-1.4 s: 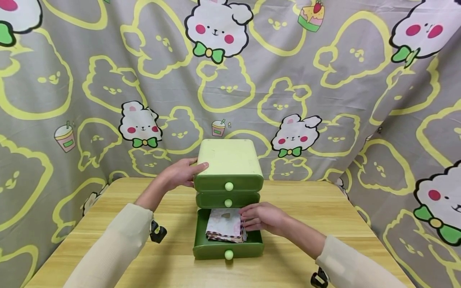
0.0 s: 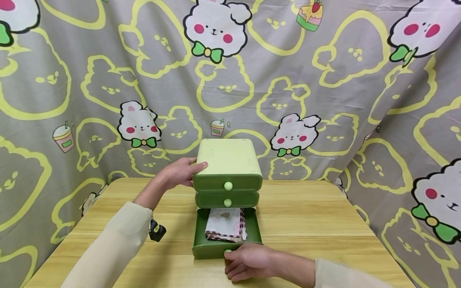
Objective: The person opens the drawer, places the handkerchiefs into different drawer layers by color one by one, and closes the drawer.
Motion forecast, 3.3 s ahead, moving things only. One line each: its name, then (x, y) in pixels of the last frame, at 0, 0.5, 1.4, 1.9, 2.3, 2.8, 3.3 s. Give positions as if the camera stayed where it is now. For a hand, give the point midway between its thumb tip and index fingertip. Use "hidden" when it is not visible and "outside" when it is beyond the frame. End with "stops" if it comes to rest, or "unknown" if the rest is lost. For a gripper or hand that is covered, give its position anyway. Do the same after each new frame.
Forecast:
green drawer with round knob: (227, 242) (227, 239) (227, 220) (227, 216) stops
right hand: (224, 265) (224, 254) (224, 229) (224, 222) stops

